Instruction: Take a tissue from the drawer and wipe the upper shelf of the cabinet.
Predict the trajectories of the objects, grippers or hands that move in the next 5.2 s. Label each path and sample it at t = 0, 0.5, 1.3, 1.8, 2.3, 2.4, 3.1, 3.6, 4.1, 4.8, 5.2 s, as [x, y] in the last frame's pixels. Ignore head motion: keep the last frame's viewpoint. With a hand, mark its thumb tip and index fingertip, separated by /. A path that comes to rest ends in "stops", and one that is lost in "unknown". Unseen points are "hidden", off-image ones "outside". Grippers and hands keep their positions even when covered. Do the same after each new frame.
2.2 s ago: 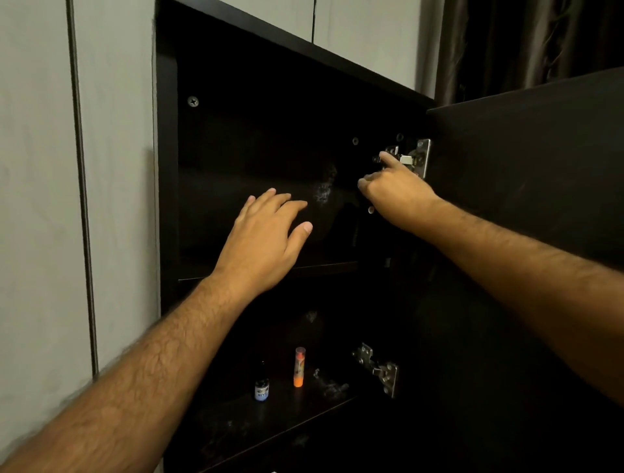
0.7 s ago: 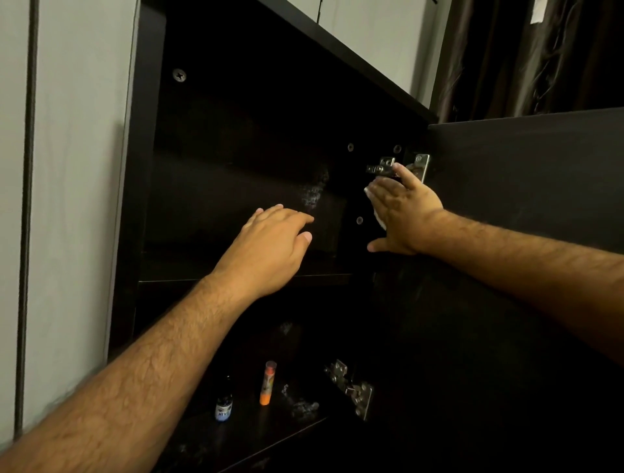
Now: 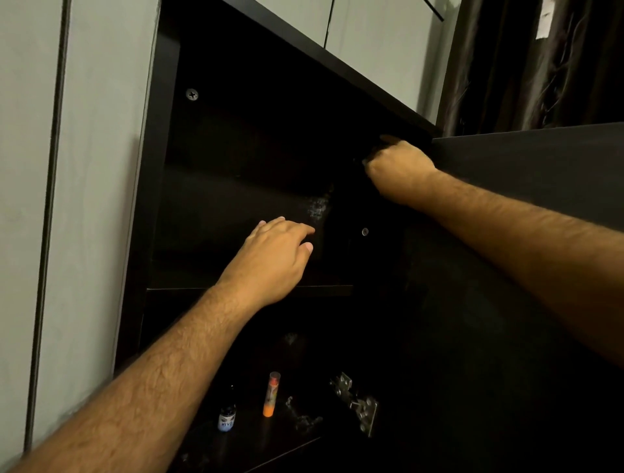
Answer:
white tissue: [369, 159] [377, 169] [349, 147] [350, 196] [326, 256] [328, 257] [312, 249] [331, 150] [307, 234] [310, 252] [319, 139]
left hand: [309, 239]/[314, 221] [307, 238]/[311, 220] [286, 218]/[292, 196] [282, 227]/[285, 205] [279, 229]/[282, 208] [279, 228]/[283, 208] [279, 229]/[282, 210] [276, 229]/[278, 207] [275, 231]/[270, 196] [275, 233]/[266, 194] [277, 212]/[275, 169]
right hand: [368, 174]/[370, 174] [381, 192]/[381, 181] [346, 174]/[344, 160] [314, 200]/[351, 194] [337, 257]/[333, 258] [340, 250]/[339, 252] [315, 254]/[318, 247] [341, 159]/[332, 148] [311, 237]/[311, 236] [316, 253]/[315, 250] [329, 144]/[318, 141]

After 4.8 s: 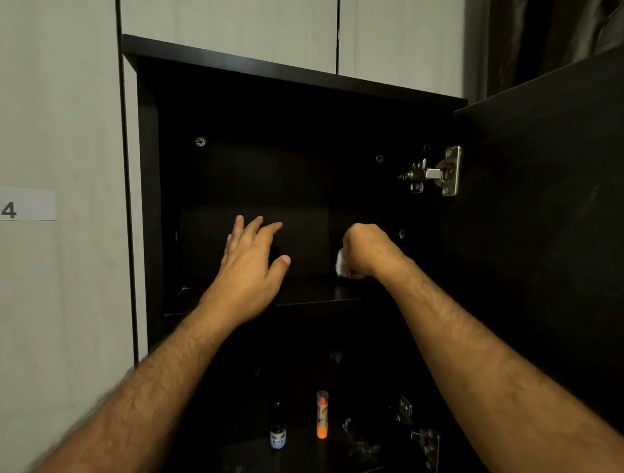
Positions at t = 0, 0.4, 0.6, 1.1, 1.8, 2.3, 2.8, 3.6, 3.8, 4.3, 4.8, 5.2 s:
white tissue: [342, 264] [329, 149] [315, 220] [321, 172] [315, 227] [262, 219] [319, 203] [238, 178] [238, 271] [246, 228] [275, 149] [205, 202]
left hand: [287, 251]/[277, 214] [273, 232]/[269, 190] [266, 229]/[263, 188] [256, 224]/[256, 188] [220, 208]/[219, 166] [196, 203]/[192, 150] [197, 199]/[191, 146] [172, 179]/[149, 110] [172, 177]/[146, 106] [176, 176]/[150, 107] [162, 165]/[132, 100] [157, 166]/[132, 103]
right hand: [348, 264]/[347, 262] [340, 151]/[330, 151] [325, 217]/[322, 217] [331, 170]/[327, 165] [322, 223]/[318, 221] [268, 217]/[266, 212] [326, 197]/[322, 191] [249, 179]/[242, 170] [245, 265]/[247, 268] [255, 221]/[248, 218] [286, 152]/[278, 151] [211, 195]/[206, 184]

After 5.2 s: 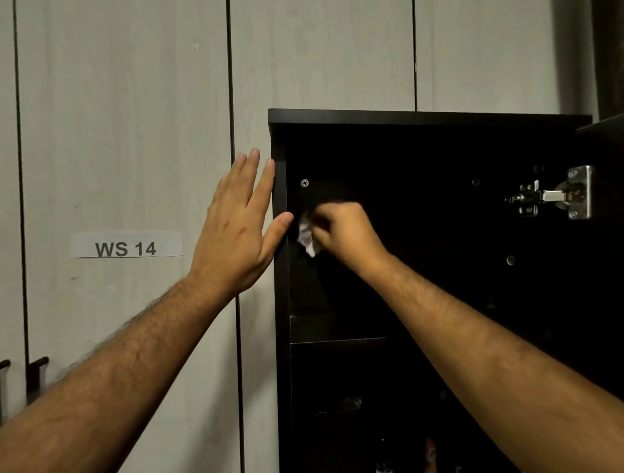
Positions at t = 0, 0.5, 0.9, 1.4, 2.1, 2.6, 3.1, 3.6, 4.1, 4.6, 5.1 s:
white tissue: [308, 235] [358, 208] [303, 185] [298, 265] [294, 312] [294, 270] [291, 164] [294, 177] [286, 282] [289, 266] [288, 322]
left hand: [286, 209]/[265, 159] [286, 208]/[260, 156] [274, 212]/[247, 161] [275, 217]/[247, 168] [271, 227]/[241, 176] [260, 225]/[231, 173] [267, 211]/[243, 160] [263, 210]/[237, 159] [260, 218]/[234, 167] [261, 219]/[235, 168] [258, 231]/[232, 181]
right hand: [313, 229]/[308, 219] [366, 202]/[357, 198] [313, 178]/[311, 172] [299, 261]/[299, 260] [294, 310]/[291, 307] [303, 259]/[293, 262] [295, 169]/[291, 160] [291, 171]/[293, 163] [294, 282]/[295, 279] [301, 258]/[293, 262] [291, 335]/[296, 321]

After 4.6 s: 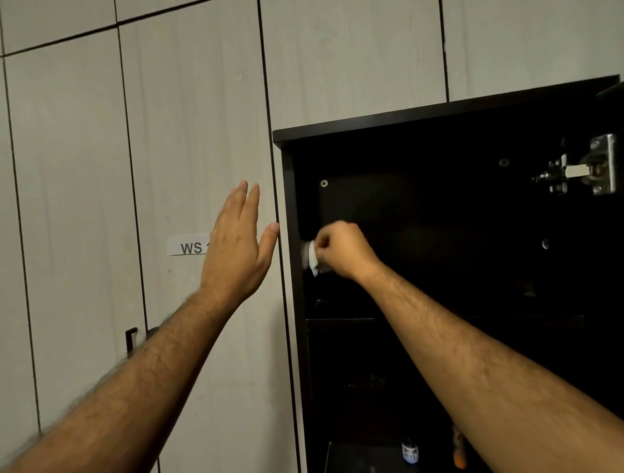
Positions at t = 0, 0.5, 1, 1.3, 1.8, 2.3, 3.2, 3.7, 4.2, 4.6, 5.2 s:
white tissue: [311, 257] [305, 301] [303, 233] [294, 162] [332, 316] [380, 322] [577, 310] [573, 311] [569, 311] [528, 320] [452, 378]
left hand: [273, 220]/[252, 182] [273, 229]/[251, 192] [238, 230]/[219, 194] [230, 235]/[214, 200] [261, 267]/[250, 231] [312, 267]/[298, 227] [395, 256]/[373, 220] [396, 257]/[371, 222] [394, 258]/[372, 228] [390, 271]/[380, 243] [373, 370]/[374, 349]
right hand: [322, 249]/[315, 254] [306, 313]/[312, 302] [284, 236]/[302, 243] [278, 153]/[292, 160] [312, 328]/[318, 318] [360, 334]/[374, 333] [549, 298]/[543, 295] [516, 285]/[517, 286] [530, 296]/[520, 293] [522, 309]/[517, 297] [448, 386]/[443, 382]

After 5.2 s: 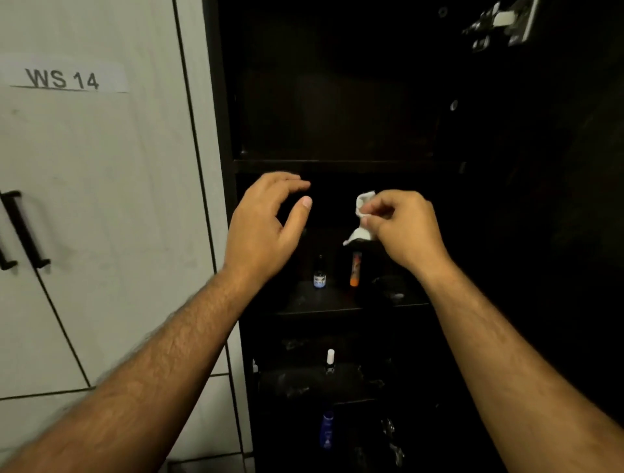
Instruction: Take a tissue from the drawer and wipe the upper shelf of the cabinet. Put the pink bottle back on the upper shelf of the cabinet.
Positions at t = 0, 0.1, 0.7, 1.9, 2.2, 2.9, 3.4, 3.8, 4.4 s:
white tissue: [362, 218] [340, 248] [205, 411] outside outside stops
pink bottle: hidden hidden outside outside outside outside outside outside [144, 450]
left hand: [305, 196]/[306, 182] [301, 232]/[303, 221] [178, 426]/[180, 412] outside outside outside outside outside [131, 466]/[127, 449]
right hand: [363, 216]/[360, 211] [342, 247]/[341, 243] [206, 404]/[198, 399] outside outside outside outside outside [143, 457]/[146, 431]

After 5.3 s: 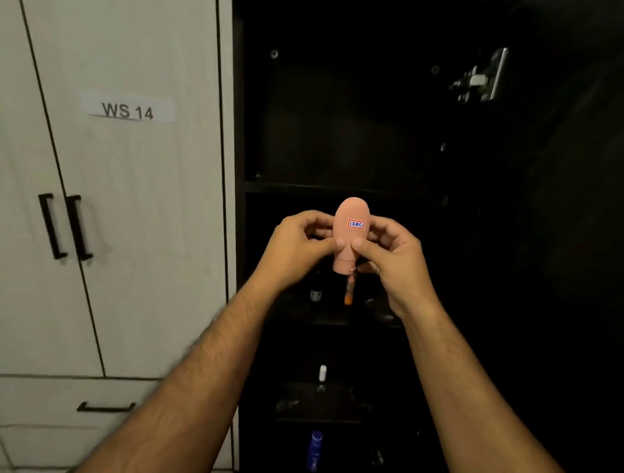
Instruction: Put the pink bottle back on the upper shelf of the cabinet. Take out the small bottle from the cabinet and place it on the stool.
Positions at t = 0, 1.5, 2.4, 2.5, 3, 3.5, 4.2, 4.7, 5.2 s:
pink bottle: [350, 233] [347, 153] [347, 153] [347, 153] [347, 153] [347, 153] [347, 153] [347, 153] hidden
small dark bottle with blue label: [316, 290] [316, 290] [316, 290] [316, 290] [316, 290] [317, 288] [320, 288] [307, 305] [192, 379]
orange lip balm tube: [350, 288] [350, 288] [350, 288] [350, 288] [350, 288] [351, 286] [352, 289] [338, 298] [237, 376]
left hand: [345, 241]/[342, 221] [341, 160]/[340, 150] [333, 211]/[332, 201] [327, 232]/[326, 222] [314, 286]/[308, 276] [320, 292]/[309, 276] [322, 291]/[313, 279] [310, 304]/[301, 294] [195, 380]/[195, 375]
right hand: [352, 239]/[357, 217] [348, 159]/[356, 143] [384, 196]/[384, 199] [378, 220]/[377, 222] [353, 294]/[359, 284] [345, 294]/[352, 285] [350, 297]/[352, 292] [333, 303]/[332, 296] [235, 383]/[235, 376]

